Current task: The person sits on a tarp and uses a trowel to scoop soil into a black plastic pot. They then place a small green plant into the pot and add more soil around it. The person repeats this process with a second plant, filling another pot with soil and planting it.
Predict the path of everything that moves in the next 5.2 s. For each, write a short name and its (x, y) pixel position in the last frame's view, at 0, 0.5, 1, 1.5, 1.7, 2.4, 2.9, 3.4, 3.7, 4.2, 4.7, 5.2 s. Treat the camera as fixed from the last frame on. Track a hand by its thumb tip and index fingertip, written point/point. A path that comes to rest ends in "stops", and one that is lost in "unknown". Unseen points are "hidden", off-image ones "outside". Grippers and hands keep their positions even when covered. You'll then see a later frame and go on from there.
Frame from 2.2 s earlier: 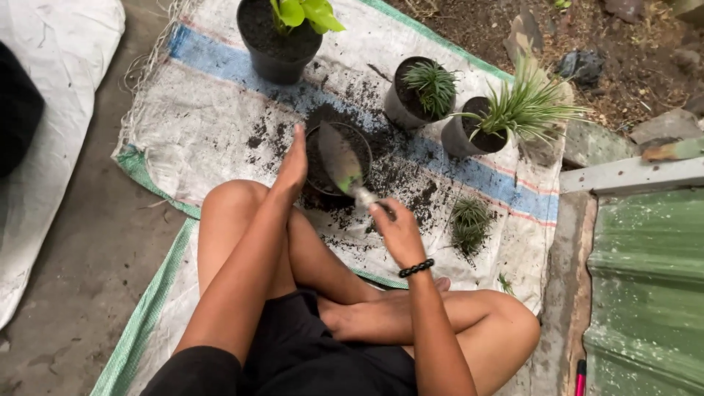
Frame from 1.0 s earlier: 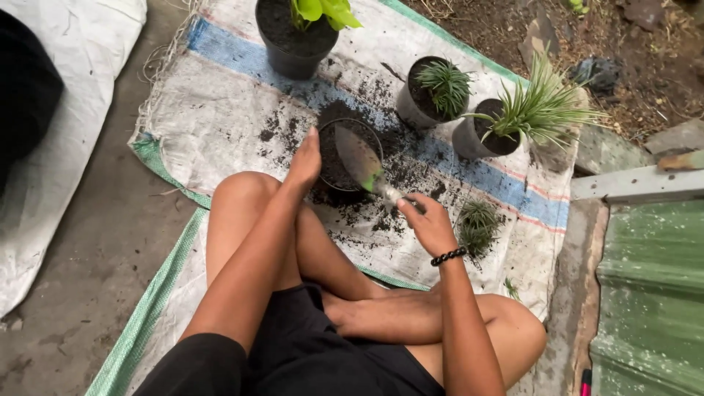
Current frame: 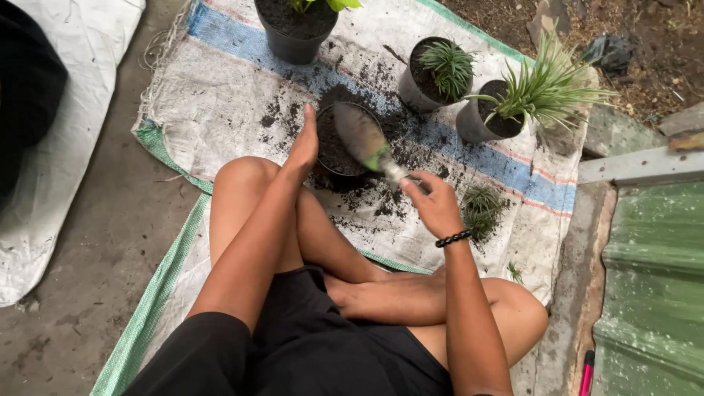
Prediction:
metal garden trowel: (376, 157) (462, 187) (504, 180) stops
black plastic pot of soil: (345, 143) (345, 143) (393, 154) (447, 192) (459, 199) (411, 178) stops
left hand: (306, 101)/(312, 116) (311, 119)/(309, 126) (367, 119)/(363, 132) (383, 136)/(371, 135) (348, 147)/(345, 147) (391, 164)/(390, 152) (416, 178)/(394, 151) (404, 178)/(390, 151) (404, 178)/(392, 154) (400, 180)/(386, 153) (390, 176)/(386, 150) (390, 174)/(393, 155)
right hand: (404, 180)/(404, 176) (461, 198)/(478, 197) (421, 177)/(406, 177) (454, 206)/(431, 184) (462, 208)/(436, 183) (421, 200)/(420, 194) (424, 182)/(436, 176) (408, 183)/(423, 174) (409, 183)/(423, 173) (409, 182)/(423, 172) (417, 185)/(435, 161) (411, 187)/(420, 159)

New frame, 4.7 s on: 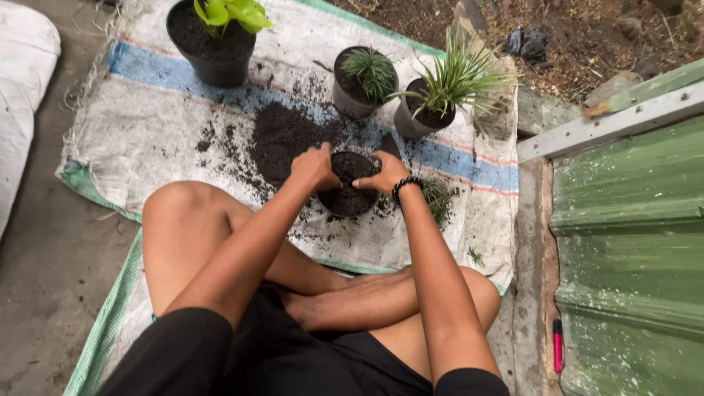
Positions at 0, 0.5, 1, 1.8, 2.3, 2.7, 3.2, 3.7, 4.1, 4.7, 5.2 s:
left hand: (332, 178)/(326, 154) (331, 176)/(332, 157) (336, 178)/(334, 139) (336, 199)/(335, 199) (342, 182)/(347, 132) (337, 184)/(340, 152) (342, 184)/(340, 146) (336, 171)/(338, 153) (352, 201)/(349, 174) (336, 202)/(335, 198) (331, 199)/(331, 200)
right hand: (359, 182)/(374, 157) (357, 185)/(361, 157) (380, 174)/(372, 149) (355, 220)/(352, 205) (352, 184)/(356, 140) (351, 179)/(350, 151) (355, 186)/(363, 150) (355, 188)/(359, 160) (386, 186)/(371, 170) (355, 215)/(351, 201) (350, 218)/(346, 202)

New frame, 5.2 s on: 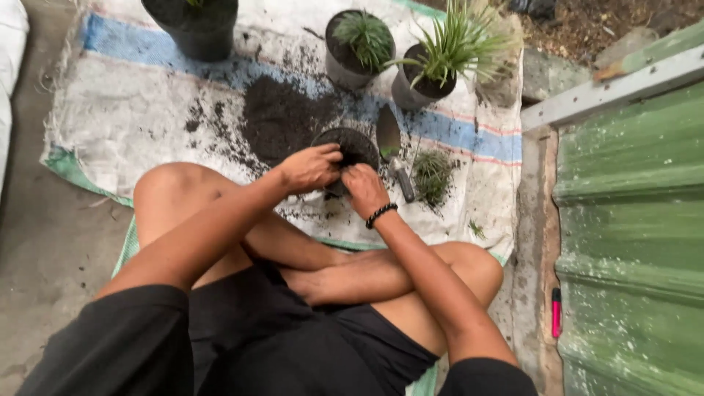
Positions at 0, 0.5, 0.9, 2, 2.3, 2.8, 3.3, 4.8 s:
left hand: (330, 174)/(330, 175) (348, 163)/(318, 112) (328, 158)/(324, 143) (337, 159)/(342, 132) (337, 145)/(343, 131) (342, 188)/(342, 157) (326, 177)/(335, 168) (305, 141)/(303, 108)
right hand: (349, 195)/(345, 178) (360, 162)/(382, 138) (354, 166)/(373, 155) (352, 165)/(356, 135) (356, 157)/(356, 138) (359, 186)/(352, 157) (349, 192)/(348, 177) (422, 185)/(444, 149)

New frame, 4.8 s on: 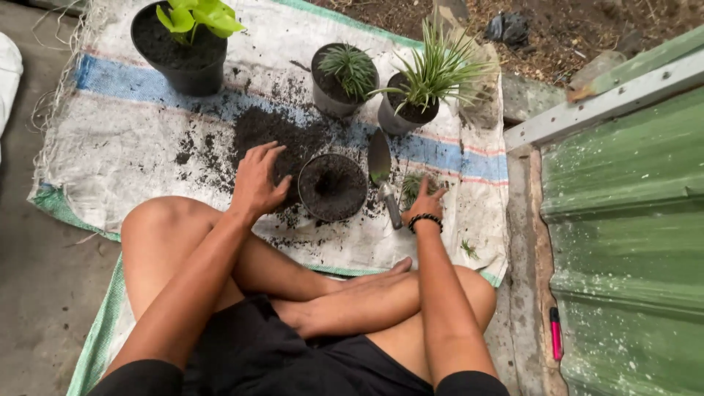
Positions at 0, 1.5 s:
small unpotted grassy plant: (418, 191) (406, 162)
left hand: (289, 181)/(285, 149) (347, 161)/(346, 131)
right hand: (409, 212)/(428, 176) (420, 148)/(416, 135)

